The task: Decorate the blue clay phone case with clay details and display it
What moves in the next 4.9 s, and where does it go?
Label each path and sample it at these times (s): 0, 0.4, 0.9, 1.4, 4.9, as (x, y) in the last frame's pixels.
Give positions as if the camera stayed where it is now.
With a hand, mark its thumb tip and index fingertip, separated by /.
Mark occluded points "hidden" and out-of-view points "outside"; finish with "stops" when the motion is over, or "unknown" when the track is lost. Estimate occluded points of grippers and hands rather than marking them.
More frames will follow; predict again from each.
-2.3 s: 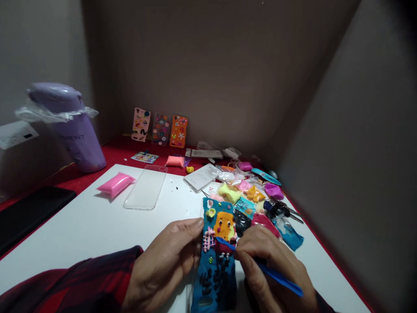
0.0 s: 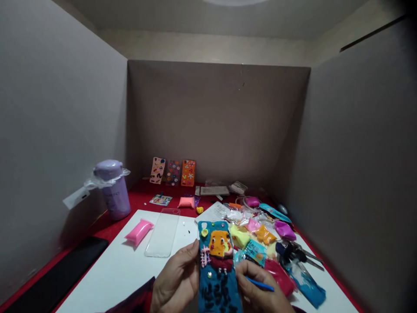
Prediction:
blue clay-decorated phone case: (218, 268) (225, 260) (226, 258) (220, 248) (262, 185)
blue plastic sculpting tool: (254, 282) (262, 272) (260, 270) (262, 262) (282, 207)
left hand: (205, 237)/(221, 232) (212, 248)/(222, 240) (216, 251)/(223, 246) (209, 243)/(215, 238) (253, 176)/(259, 170)
right hand: (240, 273)/(240, 283) (244, 262)/(245, 272) (244, 256)/(244, 266) (251, 252)/(245, 251) (283, 216)/(279, 211)

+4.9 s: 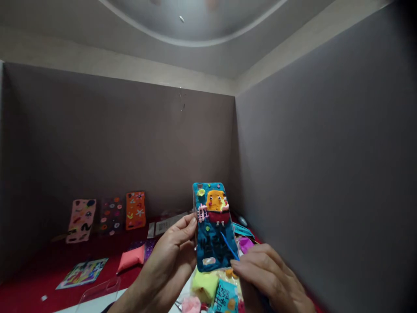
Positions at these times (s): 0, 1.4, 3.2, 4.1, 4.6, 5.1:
blue clay-decorated phone case: (214, 225) (220, 233) (221, 236) stops
blue plastic sculpting tool: (237, 259) (237, 277) (238, 274) (239, 274) stops
left hand: (202, 217)/(209, 204) (207, 220)/(216, 210) (211, 227)/(214, 226) (209, 225)/(213, 225) (211, 226)/(218, 225) (212, 229)/(217, 228)
right hand: (241, 274)/(235, 271) (235, 275)/(223, 272) (236, 279)/(228, 276) unknown

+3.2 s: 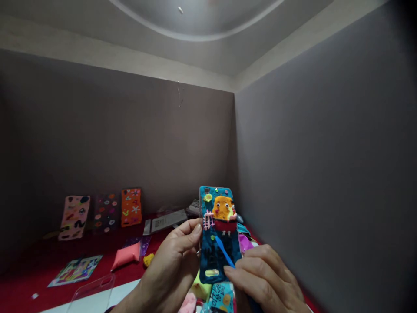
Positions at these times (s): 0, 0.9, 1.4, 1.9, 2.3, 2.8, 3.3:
blue clay-decorated phone case: (219, 233) (218, 232) (219, 232) (220, 233) (225, 239) (232, 249) (230, 248)
blue plastic sculpting tool: (236, 271) (237, 272) (237, 272) (240, 271) (246, 268) (265, 270) (259, 271)
left hand: (209, 224)/(212, 223) (207, 223)/(210, 222) (209, 223)/(216, 222) (210, 226)/(215, 225) (217, 232)/(221, 232) (224, 234)/(231, 236) (220, 234)/(224, 236)

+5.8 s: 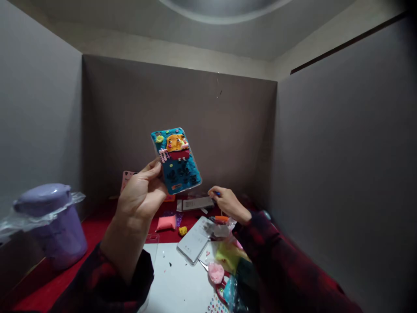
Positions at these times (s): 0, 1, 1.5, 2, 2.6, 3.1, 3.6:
blue clay-decorated phone case: (176, 160) (180, 162) (152, 140) (183, 170) (181, 171) (185, 171) (184, 173)
blue plastic sculpting tool: (218, 194) (213, 203) (210, 209) (231, 255) (239, 229) (244, 214) (227, 205)
flat white package with barcode: (195, 203) (195, 203) (195, 203) (195, 203) (193, 218) (202, 214) (202, 214)
left hand: (164, 161)/(165, 149) (164, 163)/(167, 152) (144, 147)/(144, 136) (174, 163)/(177, 164) (173, 173)/(173, 169) (177, 173)/(176, 170) (176, 172)/(177, 170)
right hand: (211, 193)/(210, 196) (200, 211)/(201, 207) (218, 221)/(218, 226) (226, 258)/(224, 257) (198, 212)/(200, 208) (246, 220)/(246, 225) (237, 218)/(228, 221)

